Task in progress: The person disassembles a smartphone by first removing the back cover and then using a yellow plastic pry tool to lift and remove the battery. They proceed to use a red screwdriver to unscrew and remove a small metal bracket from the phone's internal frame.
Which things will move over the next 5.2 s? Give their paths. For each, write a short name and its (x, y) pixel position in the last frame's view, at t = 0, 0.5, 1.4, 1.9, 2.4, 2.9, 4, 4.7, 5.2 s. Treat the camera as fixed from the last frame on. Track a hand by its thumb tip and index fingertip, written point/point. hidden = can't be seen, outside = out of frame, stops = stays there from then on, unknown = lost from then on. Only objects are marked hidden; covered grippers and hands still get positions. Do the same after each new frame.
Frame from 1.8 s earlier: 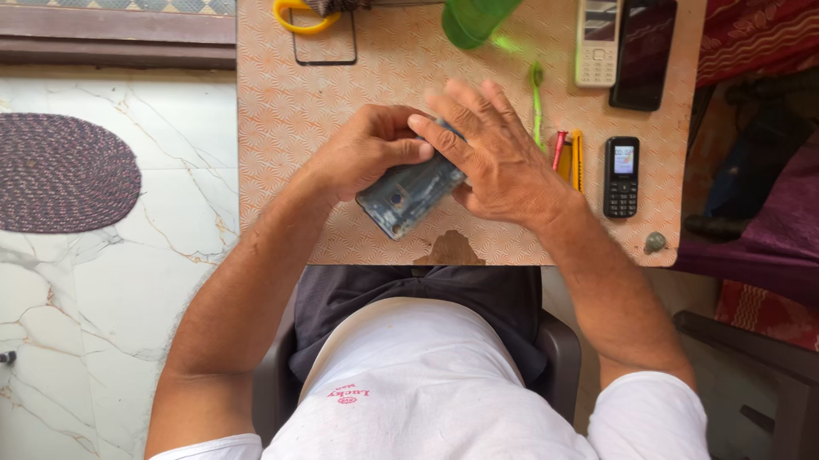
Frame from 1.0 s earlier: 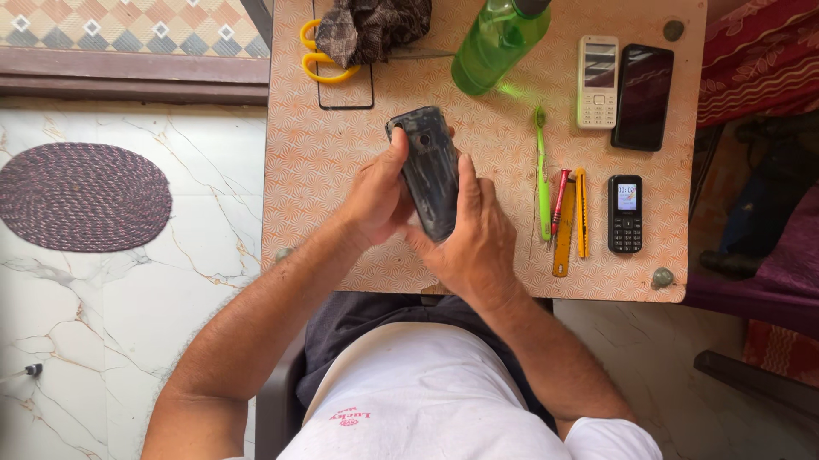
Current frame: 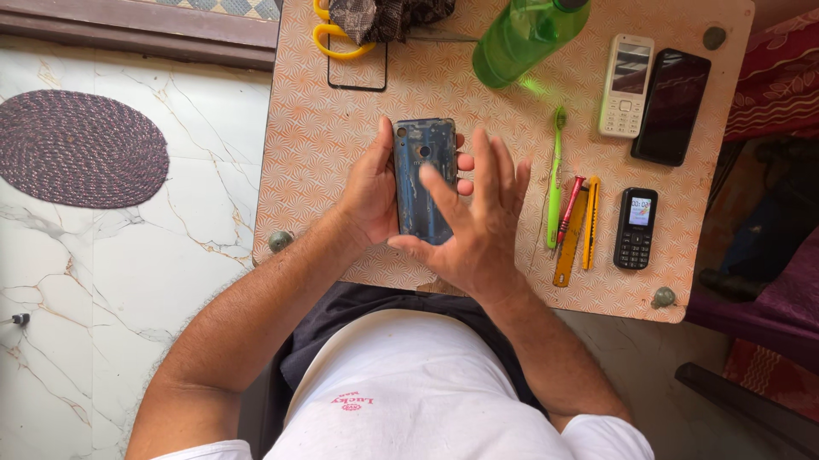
smartphone body with yellow-edged battery: (425, 179) (418, 178) (416, 184) (413, 185) (415, 182) (417, 183) (415, 186) (413, 165) (419, 173)
dark blue phone back cover: (425, 179) (423, 175) (426, 177) (423, 178) (428, 174) (428, 179) (484, 151) (497, 178) (494, 173)
left hand: (378, 116)/(458, 134) (373, 113)/(450, 124) (387, 122)/(449, 130) (371, 115)/(451, 124) (372, 120)/(450, 120) (361, 116)/(451, 123) (370, 116)/(452, 133) (404, 157)/(426, 128) (415, 158)/(424, 134)
right hand: (392, 244)/(426, 173) (400, 252)/(447, 195) (402, 248)/(432, 205) (409, 244)/(448, 195) (408, 244)/(452, 192) (413, 242)/(459, 207) (524, 207)/(500, 179) (521, 199)/(539, 174) (463, 213)/(513, 177)

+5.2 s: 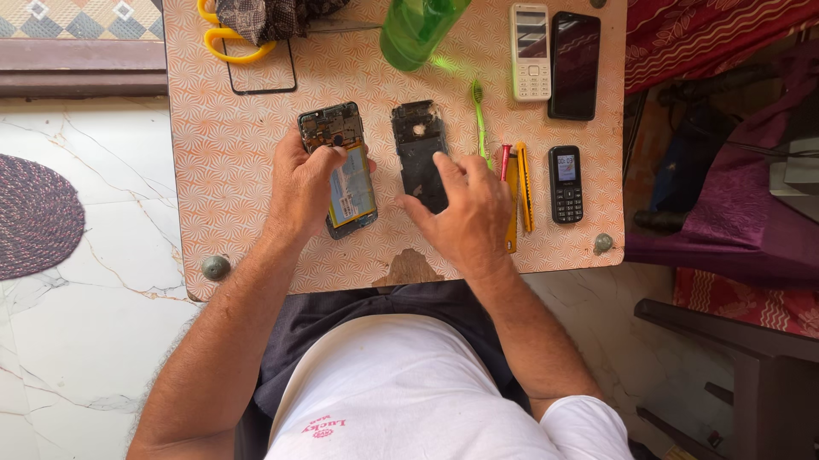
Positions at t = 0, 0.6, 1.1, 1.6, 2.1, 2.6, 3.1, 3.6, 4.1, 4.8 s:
smartphone body with yellow-edged battery: (339, 170) (339, 179) (332, 182) (332, 182) (358, 175) (381, 165) (375, 168) (344, 181) (345, 189) (362, 203)
dark blue phone back cover: (422, 156) (433, 170) (446, 183) (391, 195) (442, 170) (457, 173) (446, 177) (353, 165) (359, 175) (374, 191)
left hand: (338, 155)/(343, 129) (343, 153)/(322, 119) (356, 157)/(347, 141) (391, 182)/(389, 164) (390, 194)/(323, 116) (360, 171)/(340, 132) (377, 175)/(362, 152) (336, 147)/(383, 131) (324, 149)/(384, 136) (353, 169)/(403, 156)
right hand: (401, 202)/(441, 157) (429, 217)/(461, 163) (501, 199)/(422, 180) (424, 211)/(389, 174) (464, 200)/(445, 142) (470, 203)/(443, 165) (468, 207)/(436, 163) (347, 238)/(379, 158) (364, 242)/(388, 196) (374, 209)/(401, 146)

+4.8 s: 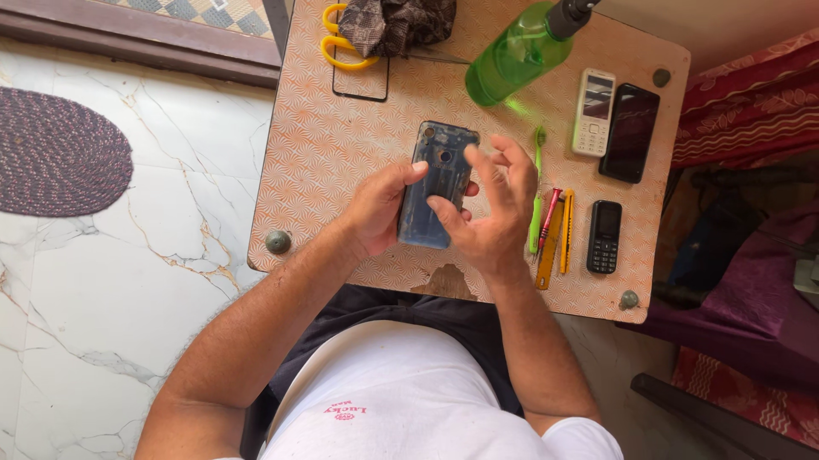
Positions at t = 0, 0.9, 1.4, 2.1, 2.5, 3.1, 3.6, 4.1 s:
smartphone body with yellow-edged battery: (436, 184) (442, 192) (435, 178) (429, 173) (423, 170) (430, 168) (431, 170) (444, 177)
dark blue phone back cover: (436, 184) (441, 193) (434, 179) (498, 172) (519, 170) stops
left hand: (421, 163)/(462, 164) (415, 148)/(467, 169) (403, 141)/(456, 152) (388, 130)/(458, 147) (382, 126)/(448, 138) (382, 123)/(452, 151) (383, 126)/(454, 153) (405, 151)/(455, 167)
right hand: (430, 202)/(471, 151) (443, 204)/(489, 149) (415, 224)/(472, 153) (513, 224)/(490, 168) (519, 198)/(558, 165) (457, 217)/(469, 196) (455, 220)/(463, 203) (457, 202)/(469, 163)

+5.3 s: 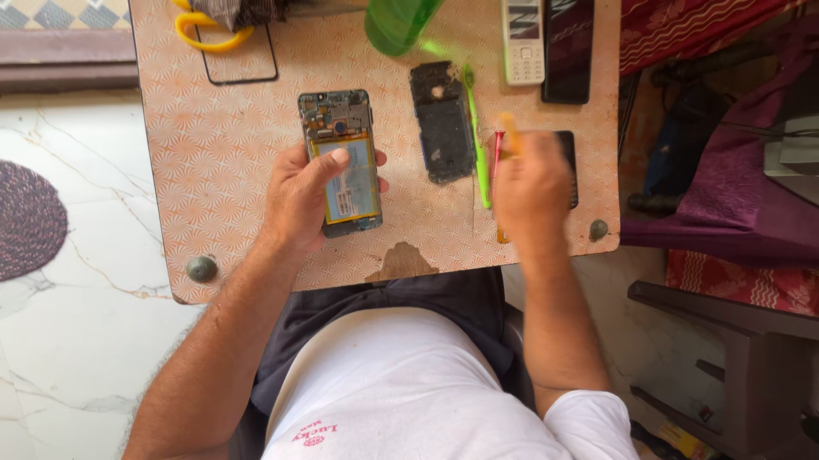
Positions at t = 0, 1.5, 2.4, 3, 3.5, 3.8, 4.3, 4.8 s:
smartphone body with yellow-edged battery: (342, 162) (341, 163) (344, 202) (354, 198) stops
yellow utility knife: (512, 147) (502, 85) (437, 198) (435, 202) (435, 199) (439, 213) (442, 208) (428, 202)
left hand: (343, 157)/(359, 137) (338, 155)/(356, 136) (344, 199)/(358, 173) (355, 199)/(366, 170) (354, 199)/(364, 169) (357, 199)/(366, 169) stops
right hand: (508, 147)/(509, 131) (445, 88)/(500, 26) (440, 206)/(430, 170) (439, 212)/(425, 192) (445, 207)/(426, 198) (443, 214)/(432, 218) (443, 206)/(429, 209) (431, 205)/(428, 200)

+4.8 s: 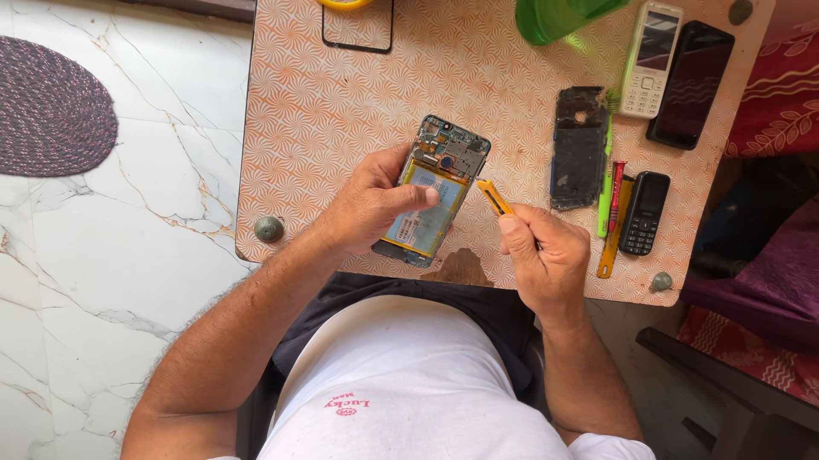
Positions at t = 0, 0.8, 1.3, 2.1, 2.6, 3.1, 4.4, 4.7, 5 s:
smartphone body with yellow-edged battery: (429, 190) (435, 189) (435, 189) (430, 194) (431, 177) (425, 165) (409, 162) stops
yellow utility knife: (509, 217) (504, 213) (502, 214) (531, 212) (521, 209) (517, 200) (524, 181) stops
left hand: (434, 198)/(449, 166) (437, 200)/(450, 172) (437, 199)/(448, 170) (426, 190)/(448, 165) (400, 149)/(452, 153) (390, 140)/(446, 134) (382, 126)/(433, 142) (379, 123)/(430, 136) (373, 118)/(427, 133)
right hand: (507, 218)/(503, 210) (501, 215)/(493, 213) (502, 216)/(491, 213) (533, 221)/(535, 181) (521, 220)/(532, 182) (506, 207)/(514, 191) (420, 230)/(417, 212) (417, 231)/(415, 225) (418, 228)/(416, 233)

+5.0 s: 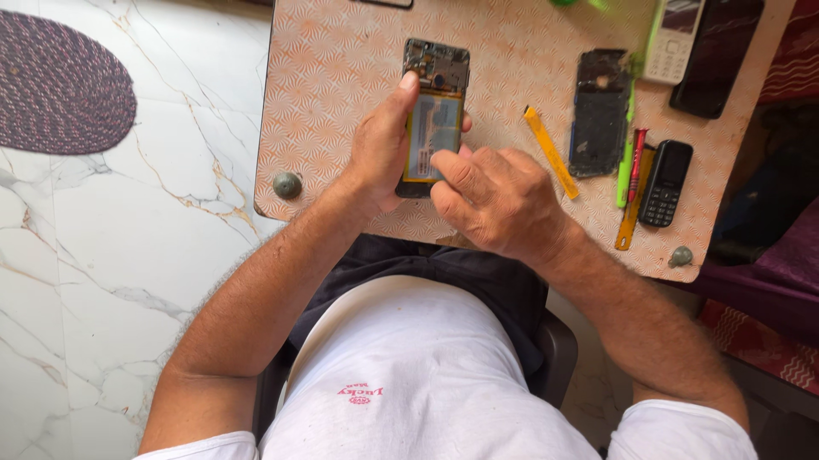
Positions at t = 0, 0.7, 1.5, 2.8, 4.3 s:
smartphone body with yellow-edged battery: (431, 119) (433, 122) (448, 125) (438, 128) (441, 120)
flat yellow ruler-like pry tool: (635, 199) (635, 199) (635, 199) (664, 180) (571, 172)
left hand: (402, 75)/(454, 94) (422, 92)/(459, 95) (438, 104)/(473, 102) (425, 91)/(464, 101) (404, 85)/(466, 93)
right hand: (447, 184)/(445, 186) (551, 171)/(557, 161) (553, 166)/(566, 145) (594, 200)/(628, 168) (535, 163)/(525, 162)

